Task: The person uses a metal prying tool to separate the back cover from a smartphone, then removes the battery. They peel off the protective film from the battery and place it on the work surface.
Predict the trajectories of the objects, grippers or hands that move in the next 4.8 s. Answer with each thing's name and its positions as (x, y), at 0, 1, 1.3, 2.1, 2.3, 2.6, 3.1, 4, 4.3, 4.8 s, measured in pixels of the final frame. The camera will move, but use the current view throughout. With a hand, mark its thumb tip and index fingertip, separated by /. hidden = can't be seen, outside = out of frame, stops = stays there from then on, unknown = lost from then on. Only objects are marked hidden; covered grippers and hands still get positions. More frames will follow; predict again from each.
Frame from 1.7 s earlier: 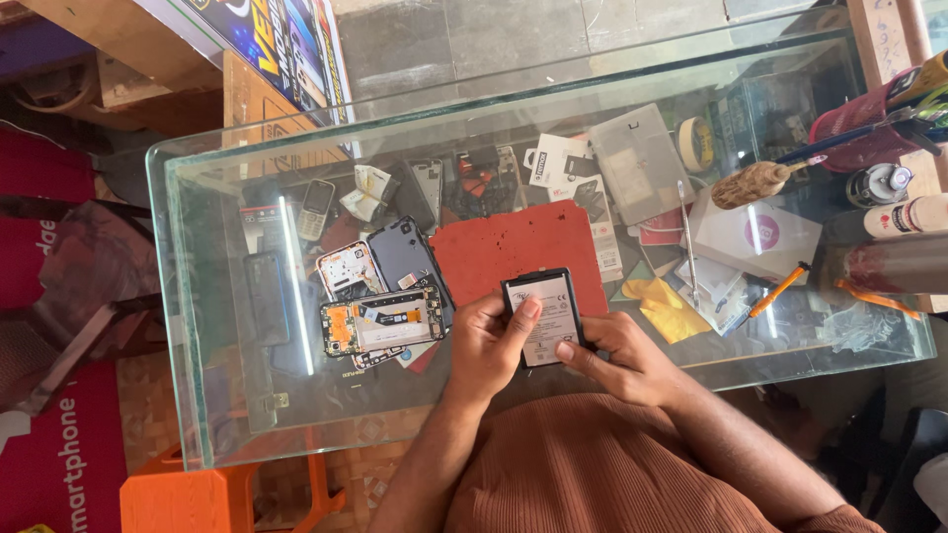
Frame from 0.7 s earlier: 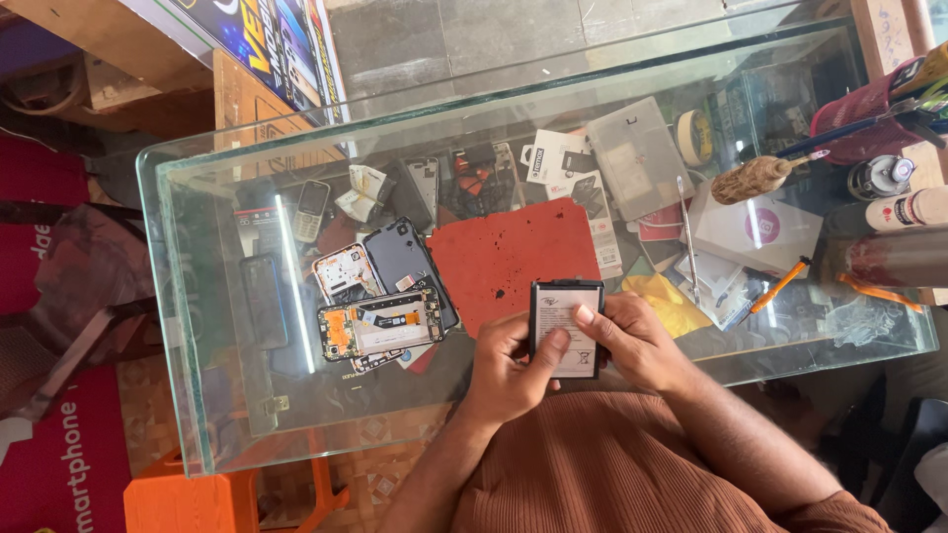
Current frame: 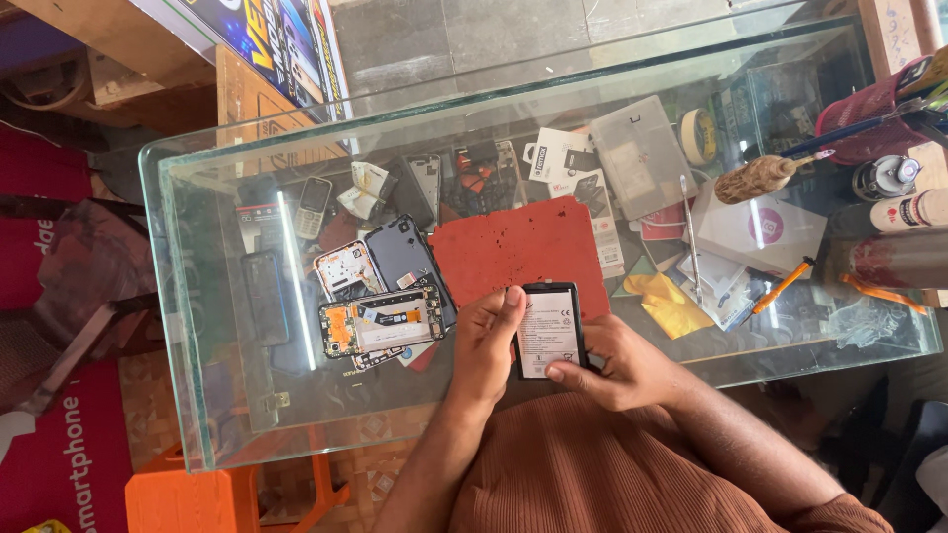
black phone battery with white label: (550, 330) (569, 348) (569, 340) (557, 331) (554, 335) (558, 339) (567, 320) (534, 345) (550, 363) (551, 359)
left hand: (511, 294)/(532, 325) (553, 325)/(544, 339) (550, 319)/(551, 326) (535, 313)/(548, 316) (531, 311)/(541, 328) (534, 307)/(545, 320) (563, 340)/(570, 336) (536, 325)/(573, 313) (566, 347)/(597, 351) (572, 378)/(576, 346)
right hand: (555, 372)/(552, 364) (583, 315)/(593, 345) (585, 311)/(588, 341) (578, 330)/(558, 331) (572, 334)/(565, 356) (579, 333)/(563, 352) (589, 308)/(576, 345) (593, 319)/(591, 292) (570, 335)/(568, 326) (576, 350)/(571, 334)

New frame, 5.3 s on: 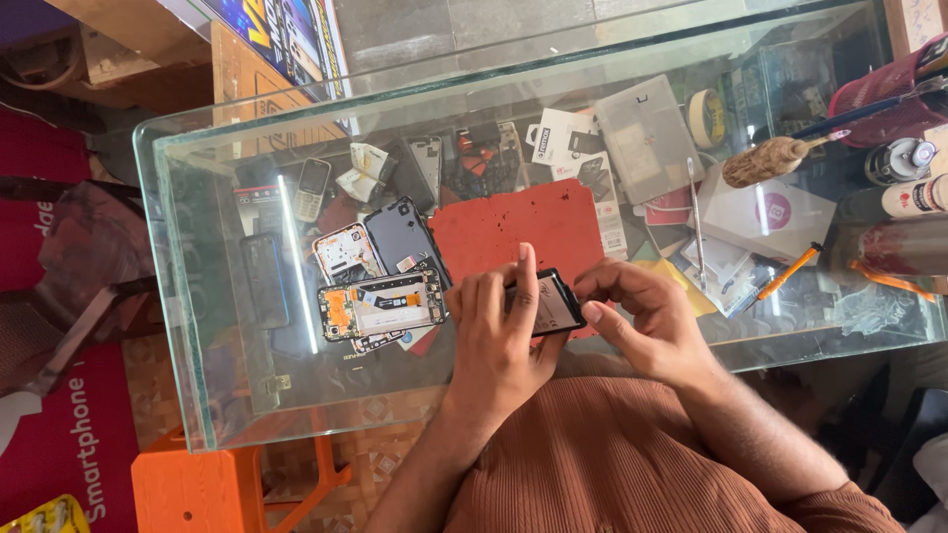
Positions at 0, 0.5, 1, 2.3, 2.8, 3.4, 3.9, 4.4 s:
left hand: (567, 321)/(527, 244) (578, 331)/(547, 252) (568, 321)/(521, 248) (590, 320)/(540, 251) (574, 316)/(532, 248) (577, 331)/(546, 254) (569, 317)/(548, 256) (578, 322)/(533, 248)
right hand: (589, 310)/(577, 295) (592, 304)/(589, 313) (583, 310)/(596, 293) (602, 290)/(601, 303) (591, 295)/(594, 282) (597, 298)/(601, 295) (591, 293)/(596, 285) (589, 289)/(595, 286)

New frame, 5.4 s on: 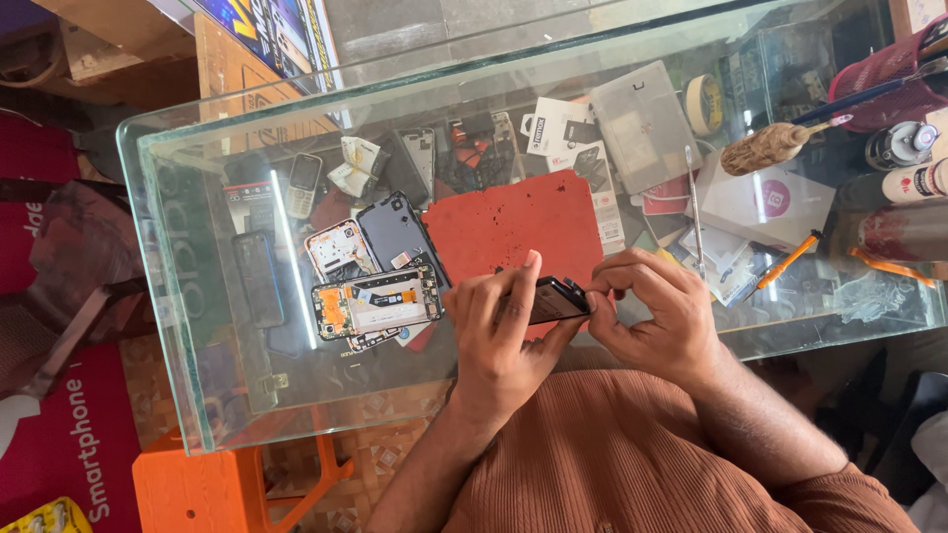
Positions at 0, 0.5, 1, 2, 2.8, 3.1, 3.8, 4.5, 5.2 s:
left hand: (581, 320)/(533, 255) (576, 315)/(540, 259) (576, 315)/(537, 251) (590, 316)/(535, 254) (598, 312)/(561, 248) (601, 325)/(570, 248) (591, 323)/(563, 243) (556, 307)/(546, 296) (556, 305)/(553, 301)
right hand: (594, 291)/(600, 283) (589, 293)/(603, 284) (591, 291)/(598, 278) (594, 287)/(593, 287) (600, 293)/(606, 285) (604, 293)/(603, 294) (597, 297)/(602, 286) (564, 300)/(576, 286) (569, 295)/(569, 308)

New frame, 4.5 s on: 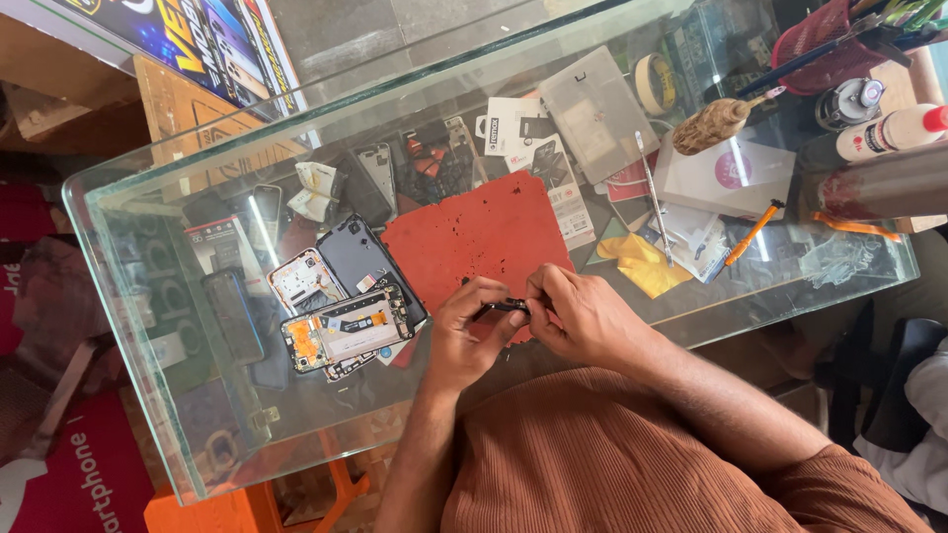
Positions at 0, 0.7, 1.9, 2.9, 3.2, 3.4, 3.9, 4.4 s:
black phone battery with white label: (501, 306) (518, 313) (536, 350) (536, 348) (537, 350) (528, 354) (515, 446) outside
left hand: (523, 313)/(512, 304) (523, 312)/(520, 307) (542, 362)/(531, 339) (550, 358)/(511, 318) (552, 363)/(514, 319) (544, 364)/(509, 325) (525, 459)/(495, 440) outside
right hand: (530, 306)/(539, 291) (535, 300)/(537, 313) (578, 332)/(570, 346) (589, 335)/(573, 341) (563, 322)/(564, 339) (562, 339)/(565, 347) (543, 382)/(559, 423) outside/(528, 519)

